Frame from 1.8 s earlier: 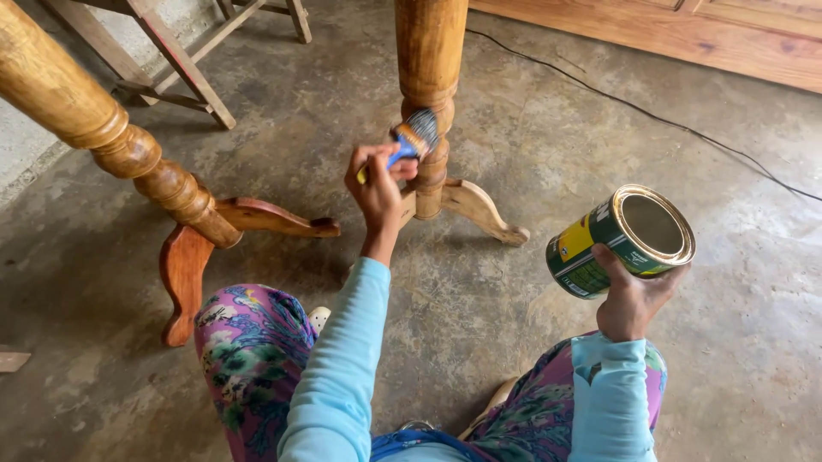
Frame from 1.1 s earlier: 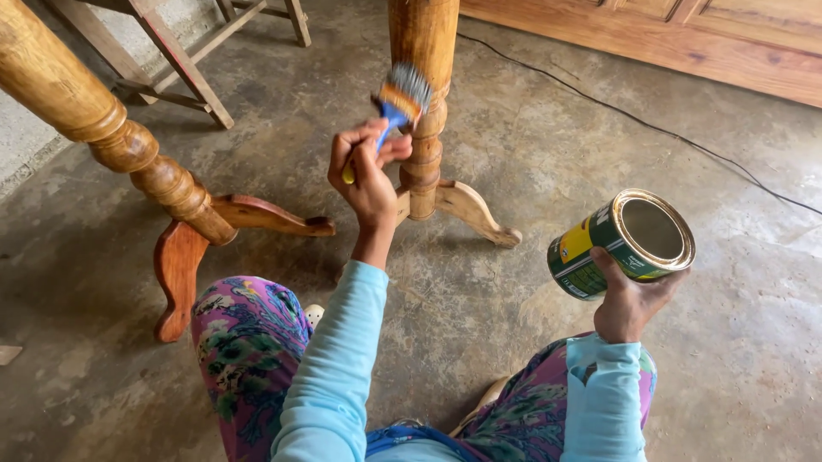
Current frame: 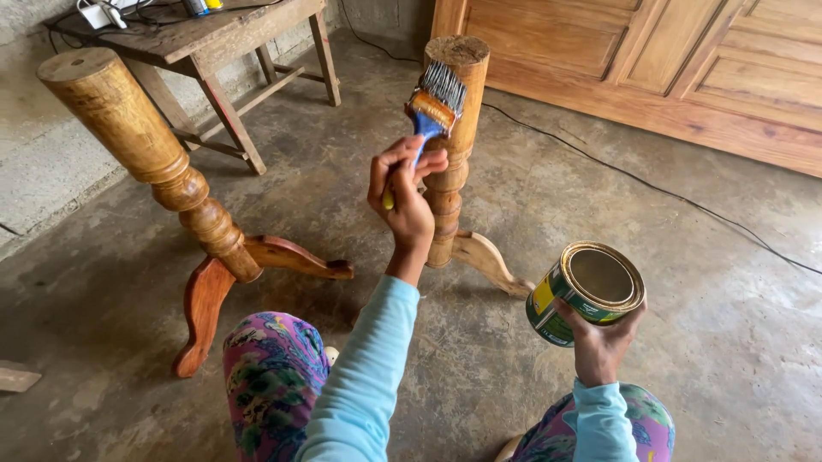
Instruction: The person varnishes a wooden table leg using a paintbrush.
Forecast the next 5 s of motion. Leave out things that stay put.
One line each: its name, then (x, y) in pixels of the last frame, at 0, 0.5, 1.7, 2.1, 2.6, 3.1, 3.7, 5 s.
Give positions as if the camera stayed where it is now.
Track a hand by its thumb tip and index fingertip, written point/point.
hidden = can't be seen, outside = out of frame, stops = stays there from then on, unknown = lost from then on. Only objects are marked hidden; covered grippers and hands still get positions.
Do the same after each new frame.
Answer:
paintbrush with blue and yellow handle: (425, 130) (410, 144) (385, 201) (376, 202) (379, 222) (345, 227) (424, 239) (337, 220)
green and yellow varnish can: (584, 294) (564, 295) (547, 292) (546, 292) (529, 294) (488, 295) (454, 309) (424, 334)
left hand: (405, 158)/(411, 151) (380, 165)/(388, 160) (305, 197)/(340, 207) (332, 195)/(344, 198) (398, 210)/(396, 207) (366, 219)/(366, 218) (425, 251)/(436, 245) (341, 253)/(341, 237)
right hand: (557, 303)/(625, 277) (537, 313)/(601, 279) (519, 313)/(584, 273) (520, 315)/(586, 273) (496, 328)/(571, 273) (464, 331)/(523, 280) (434, 324)/(484, 295) unknown

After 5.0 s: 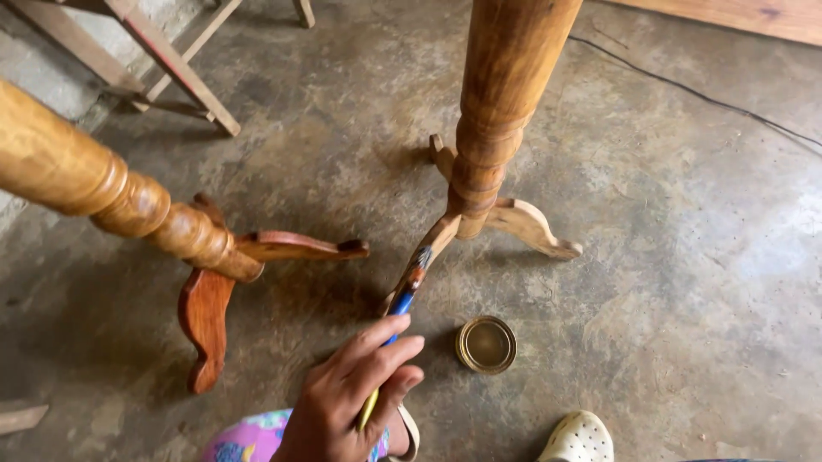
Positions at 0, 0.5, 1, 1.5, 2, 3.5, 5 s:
paintbrush with blue and yellow handle: (399, 308) (384, 317) (398, 312) (390, 321) (382, 322) (383, 329) (505, 319)
round metal can lid: hidden hidden hidden (504, 360) (486, 362) (478, 373) (542, 404)
left hand: (418, 373)/(412, 341) (387, 356)/(386, 342) (390, 376)/(391, 349) (372, 355)/(380, 334) (360, 338)/(377, 317) (362, 353)/(377, 331) (509, 349)/(517, 338)

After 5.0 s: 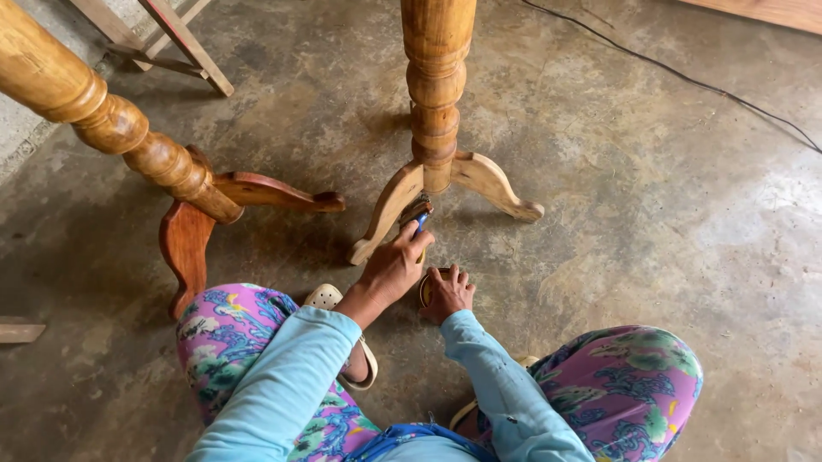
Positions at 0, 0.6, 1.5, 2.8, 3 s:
paintbrush with blue and yellow handle: (419, 222) (426, 161) (338, 116) (371, 121) (387, 143)
round metal can lid: (438, 284) (439, 292) (444, 283) (486, 313) (493, 337)
left hand: (422, 248)/(428, 237) (429, 204)/(434, 189) (361, 169)/(362, 163) (383, 172)/(388, 162) (390, 200)/(397, 181)
right hand: (422, 315)/(430, 267) (427, 319)/(438, 269) (424, 300)/(448, 261) (460, 317)/(495, 287) (465, 335)/(484, 317)

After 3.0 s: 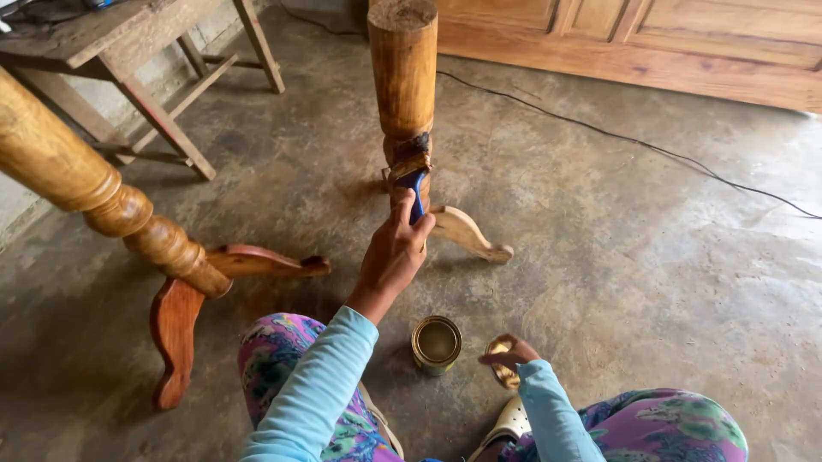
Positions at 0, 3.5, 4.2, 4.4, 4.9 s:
paintbrush with blue and yellow handle: (412, 182) (375, 170) (351, 214) (350, 220) (357, 223)
green and yellow varnish can: (435, 344) (435, 344) (435, 323) (430, 321) (429, 316)
left hand: (417, 229)/(424, 211) (384, 216)/(387, 204) (353, 216)/(350, 211) (352, 218)/(350, 214) (358, 221)/(357, 219)

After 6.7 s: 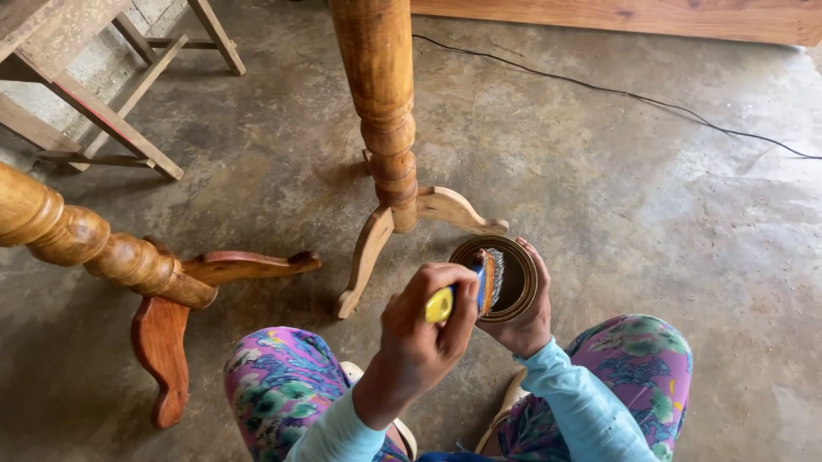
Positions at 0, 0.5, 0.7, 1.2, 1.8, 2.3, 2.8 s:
paintbrush with blue and yellow handle: (473, 285) (523, 266) (523, 288) (520, 266) (521, 288) (506, 298) (517, 293)
green and yellow varnish can: (496, 278) (607, 273) (635, 258) (594, 260) (577, 273) (540, 312) (586, 309)
left hand: (472, 283)/(466, 277) (538, 290)/(529, 275) (521, 322)/(538, 299) (517, 291)/(532, 267) (513, 317)/(528, 294) (506, 316)/(517, 299) (512, 325)/(526, 305)
right hand: (462, 311)/(529, 247) (494, 294)/(558, 248) (496, 299)/(563, 244) (485, 317)/(526, 243) (474, 330)/(525, 254) (471, 338)/(501, 264) (477, 323)/(540, 254)

